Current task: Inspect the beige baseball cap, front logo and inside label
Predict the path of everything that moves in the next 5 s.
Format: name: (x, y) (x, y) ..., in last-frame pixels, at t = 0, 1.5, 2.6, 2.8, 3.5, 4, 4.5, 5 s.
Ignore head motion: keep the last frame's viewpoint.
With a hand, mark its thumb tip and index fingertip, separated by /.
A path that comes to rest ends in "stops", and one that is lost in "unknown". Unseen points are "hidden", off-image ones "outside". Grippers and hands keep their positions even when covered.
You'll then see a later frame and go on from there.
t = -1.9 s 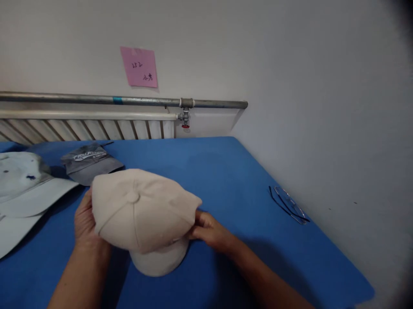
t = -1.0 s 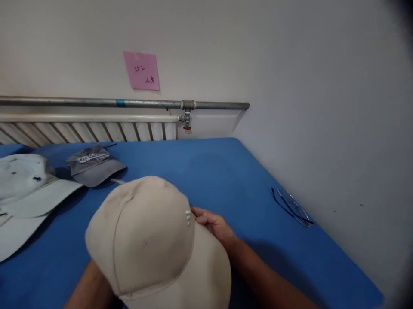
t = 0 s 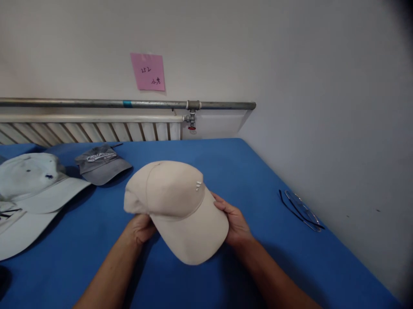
beige baseball cap: (177, 208) (174, 190) (168, 204) (168, 205) (192, 217) stops
left hand: (167, 197)/(168, 199) (155, 198)/(152, 193) (151, 189)/(149, 186) (152, 191)/(151, 186) (167, 196)/(162, 193) (191, 214)/(190, 202) (188, 212)/(189, 209) (187, 211)/(186, 212)
right hand: (213, 204)/(206, 193) (204, 210)/(201, 198) (197, 217)/(193, 210) (196, 214)/(194, 210) (208, 210)/(201, 197) (200, 210)/(196, 194) (198, 215)/(190, 204) (197, 217)/(188, 205)

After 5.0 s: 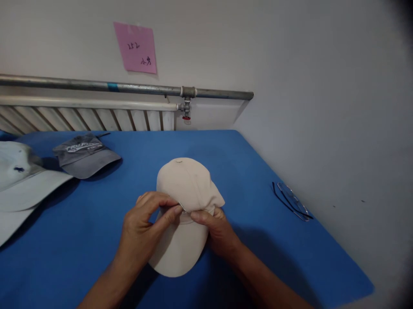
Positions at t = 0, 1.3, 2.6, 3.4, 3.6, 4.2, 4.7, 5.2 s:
beige baseball cap: (186, 212) (191, 203) (193, 198) (187, 210) (187, 211) (187, 211) (185, 212) (202, 194)
left hand: (180, 207)/(179, 207) (184, 210)/(193, 198) (182, 213)/(197, 201) (181, 203)/(169, 212) (180, 204)/(169, 212) (177, 204)/(171, 211) (174, 199)/(168, 210) (199, 246)/(204, 206)
right hand: (191, 213)/(182, 200) (200, 200)/(195, 185) (203, 194)/(196, 186) (192, 207)/(185, 198) (192, 207)/(185, 198) (194, 206)/(187, 198) (191, 209)/(185, 200) (210, 191)/(208, 177)

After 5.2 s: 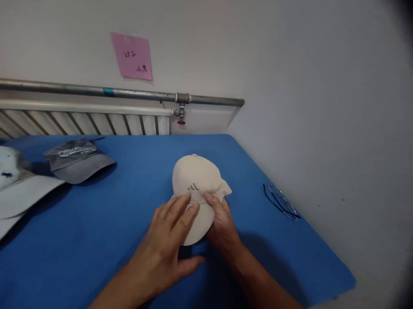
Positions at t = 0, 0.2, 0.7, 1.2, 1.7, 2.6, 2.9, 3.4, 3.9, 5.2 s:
beige baseball cap: (197, 196) (200, 197) (169, 181) (180, 176) (175, 183) (179, 190) (187, 195) (186, 194) (186, 195) (183, 199)
left hand: (195, 247)/(199, 207) (172, 226)/(187, 198) (152, 193)/(147, 181) (163, 197)/(161, 183) (152, 190)/(154, 188) (161, 193)/(165, 193) (167, 202)/(169, 197) (166, 204)/(168, 198) (164, 202)/(166, 198) (158, 192)/(164, 190)
right hand: (204, 192)/(203, 179) (209, 196)/(204, 180) (196, 209)/(192, 209) (182, 216)/(182, 191) (192, 215)/(187, 214) (185, 221)/(168, 210) (180, 220)/(173, 204) (181, 220)/(172, 206) (181, 219)/(172, 212) (196, 211)/(182, 203)

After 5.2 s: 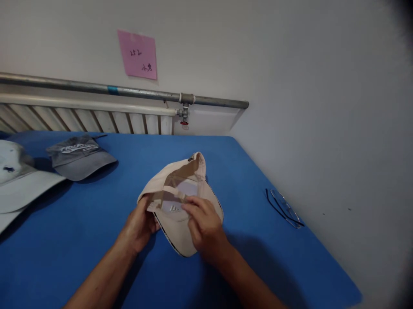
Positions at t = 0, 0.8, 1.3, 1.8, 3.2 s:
beige baseball cap: (182, 201) (179, 204) (172, 205) (168, 205) (171, 208)
left hand: (157, 193)/(163, 191) (152, 196)/(151, 187) (133, 185)/(136, 184) (122, 183)/(125, 191) (161, 204)/(162, 207)
right hand: (194, 214)/(181, 205) (204, 206)/(202, 206) (199, 219)/(191, 211) (198, 217)/(190, 212) (198, 211)/(191, 205)

